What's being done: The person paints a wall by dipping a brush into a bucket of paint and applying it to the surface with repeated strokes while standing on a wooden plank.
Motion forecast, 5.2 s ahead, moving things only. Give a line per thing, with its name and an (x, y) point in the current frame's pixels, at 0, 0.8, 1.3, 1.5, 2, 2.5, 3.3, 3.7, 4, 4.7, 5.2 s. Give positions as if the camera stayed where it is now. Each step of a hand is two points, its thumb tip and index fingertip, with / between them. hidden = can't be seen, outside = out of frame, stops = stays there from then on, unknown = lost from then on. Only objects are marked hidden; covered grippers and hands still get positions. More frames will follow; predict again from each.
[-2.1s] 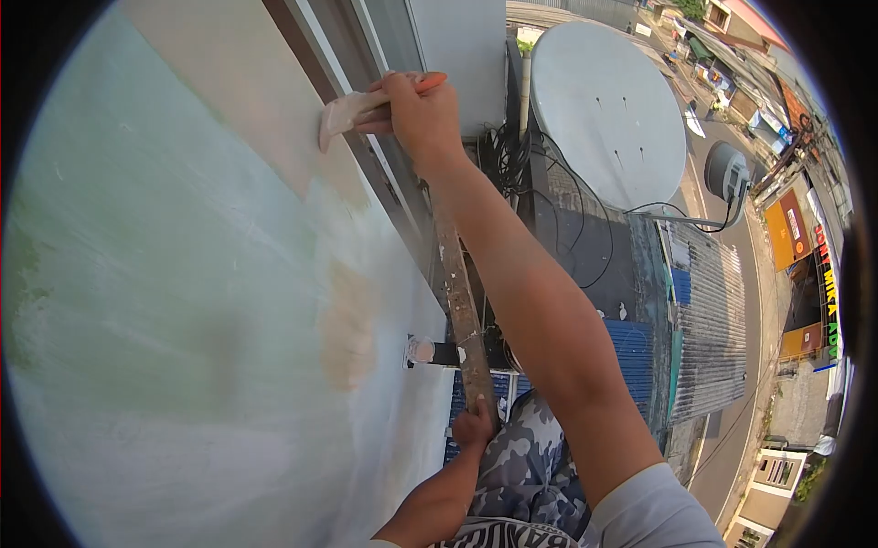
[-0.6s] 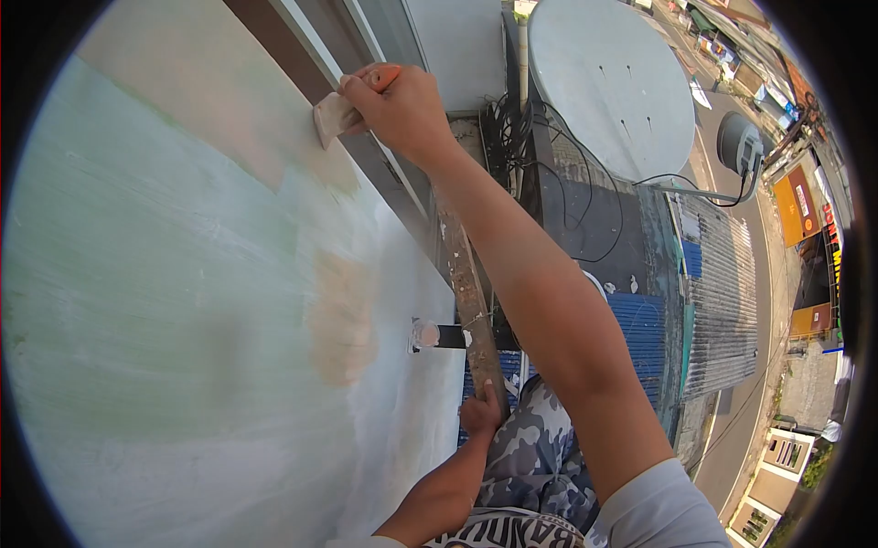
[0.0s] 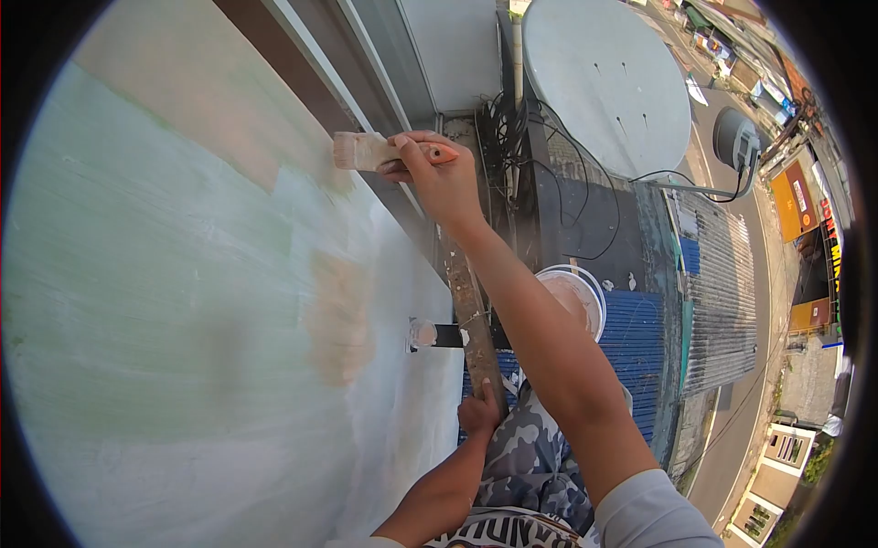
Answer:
paintbrush with orange-tipped handle: (387, 153) (362, 159) (396, 186) (405, 199) (394, 150) (430, 128) (531, 170) (502, 205) stops
left hand: (487, 380)/(478, 402) (488, 381)/(479, 402) (487, 382)/(480, 401) (487, 381)/(478, 400) (487, 382)/(478, 402) (487, 380)/(479, 401) (473, 364)/(477, 387) stops
right hand: (398, 135)/(389, 139) (366, 140)/(365, 152) (417, 165)/(403, 172) (418, 179)/(409, 191) (415, 127)/(400, 140) (463, 112)/(442, 121) (538, 168)/(534, 165) (509, 220)/(506, 213) stops

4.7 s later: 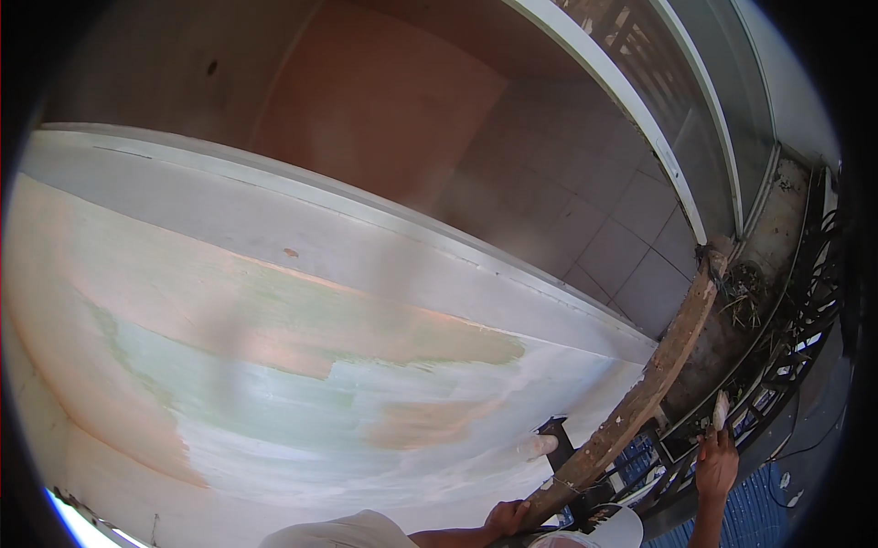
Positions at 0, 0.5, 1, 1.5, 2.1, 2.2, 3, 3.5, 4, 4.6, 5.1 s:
paintbrush with orange-tipped handle: (719, 418) (715, 424) (700, 462) outside outside outside outside outside outside outside (203, 462)
left hand: (529, 503)/(527, 505) (529, 502)/(526, 508) (530, 503)/(526, 507) (528, 504)/(526, 509) (512, 525)/(509, 521) (512, 525)/(510, 520) unknown
right hand: (707, 441)/(714, 430) (704, 443)/(711, 435) (693, 481)/(701, 471) outside outside outside outside outside outside outside (206, 515)/(217, 490)

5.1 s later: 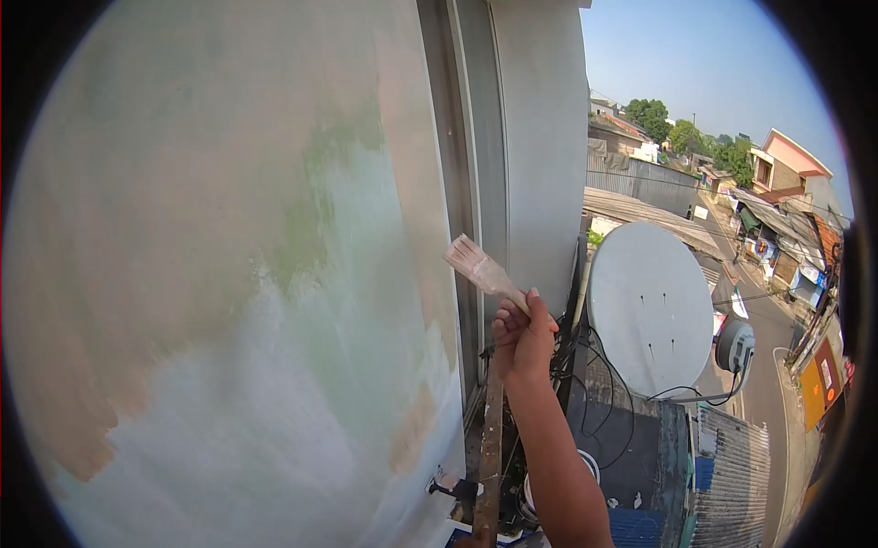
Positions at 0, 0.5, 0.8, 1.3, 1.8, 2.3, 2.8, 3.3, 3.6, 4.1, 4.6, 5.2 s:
paintbrush with orange-tipped handle: (501, 284) (482, 256) (450, 281) (457, 309) (459, 319) (437, 70) (454, 151) (430, 1) outside (447, 70) (459, 76) (470, 342)
left hand: (489, 528)/(472, 547) (490, 526)/(473, 546) (487, 526)/(471, 546) (486, 525)/(472, 546) (486, 525)/(471, 546) (492, 523)/(475, 543) (493, 511)/(476, 533) (493, 506)/(476, 530) (493, 508)/(476, 532) (492, 510)/(475, 534) (487, 524)/(472, 547) (486, 525)/(471, 546)
right hand: (537, 294)/(517, 296) (520, 267)/(500, 269) (490, 291)/(469, 294) (475, 292)/(463, 306) (490, 311)/(472, 318) (472, 55)/(454, 69) (488, 134)/(474, 147) outside outside (466, 44)/(461, 58) (492, 76)/(475, 82) (489, 327)/(477, 337)

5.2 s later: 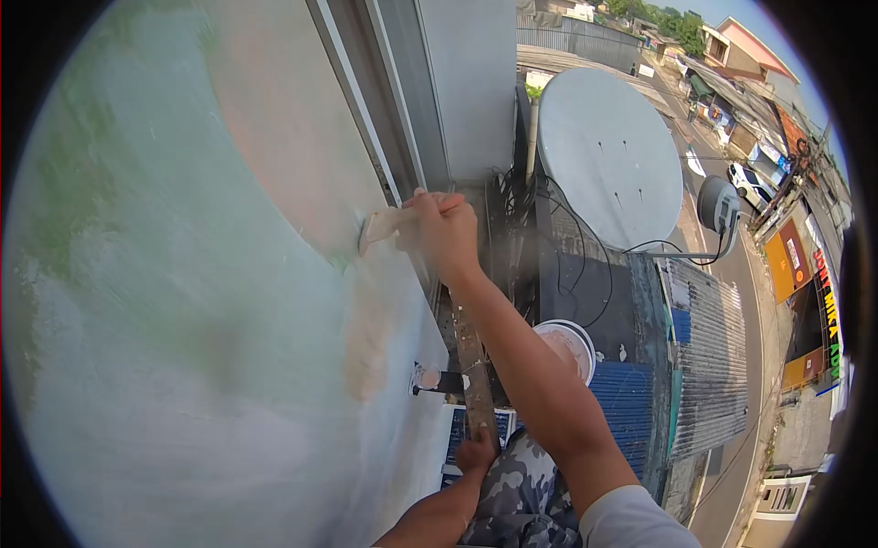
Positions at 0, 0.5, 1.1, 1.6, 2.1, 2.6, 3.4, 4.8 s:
paintbrush with orange-tipped handle: (403, 219) (436, 306) (404, 208) (414, 216) (440, 291) (395, 189) hidden (430, 272)
right hand: (424, 193)/(411, 210) (449, 286)/(436, 294) (439, 196)/(416, 205) (428, 202)/(412, 216) (449, 269)/(439, 278) (439, 181)/(411, 188) outside (441, 257)/(435, 266)

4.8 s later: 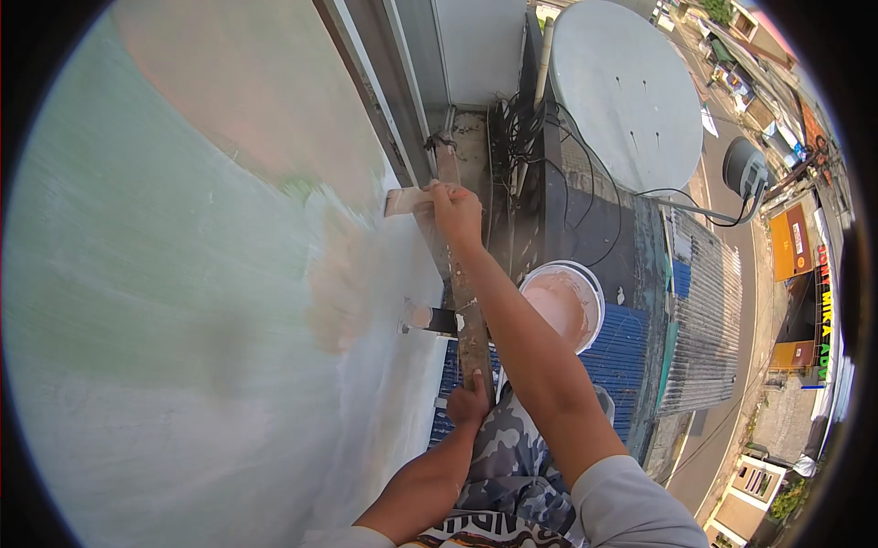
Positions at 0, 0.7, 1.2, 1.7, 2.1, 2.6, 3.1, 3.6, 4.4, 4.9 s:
paintbrush with orange-tipped handle: (421, 199) (570, 244) (579, 302) (560, 320) (594, 328) (602, 339) (583, 324) (424, 253) (390, 227) (397, 238)
right hand: (435, 181)/(427, 191) (585, 243)/(579, 239) (582, 301)/(584, 296) (569, 314)/(572, 312) (606, 328)/(604, 324) (621, 341)/(614, 335) (610, 337)/(599, 328) (441, 246)/(435, 245) (405, 212)/(396, 216) (428, 233)/(416, 230)

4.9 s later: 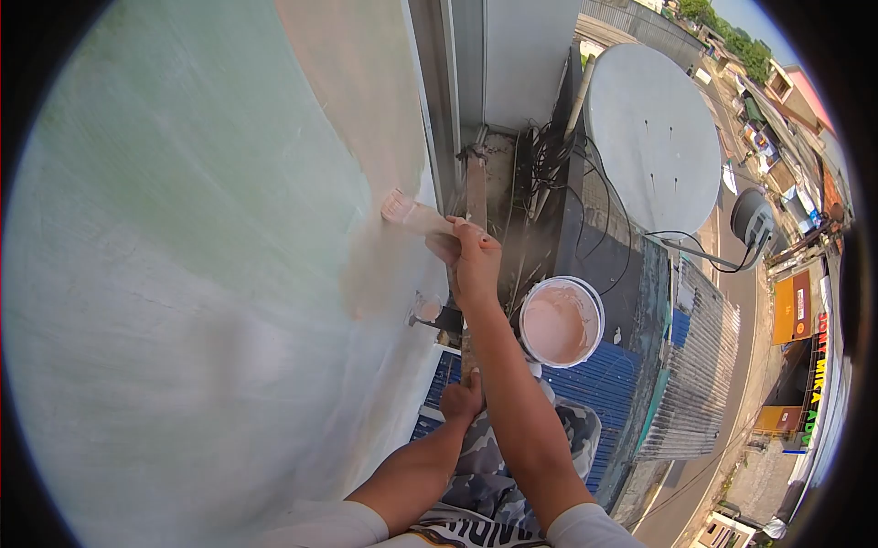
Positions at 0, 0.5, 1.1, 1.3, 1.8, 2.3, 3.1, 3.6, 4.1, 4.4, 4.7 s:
paintbrush with orange-tipped handle: (432, 222) (421, 35) (438, 221) (450, 113) (445, 229) (457, 237) (462, 231) (476, 124) (458, 203) (482, 123) (468, 197)
right hand: (462, 222)/(450, 218) (481, 38)/(448, 38) (451, 214)/(441, 215) (489, 113)/(468, 110) (453, 223)/(448, 223) (469, 233)/(462, 231) (473, 225)/(466, 224) (502, 123)/(486, 119) (463, 194)/(459, 197) (504, 121)/(491, 118) (475, 189)/(471, 191)

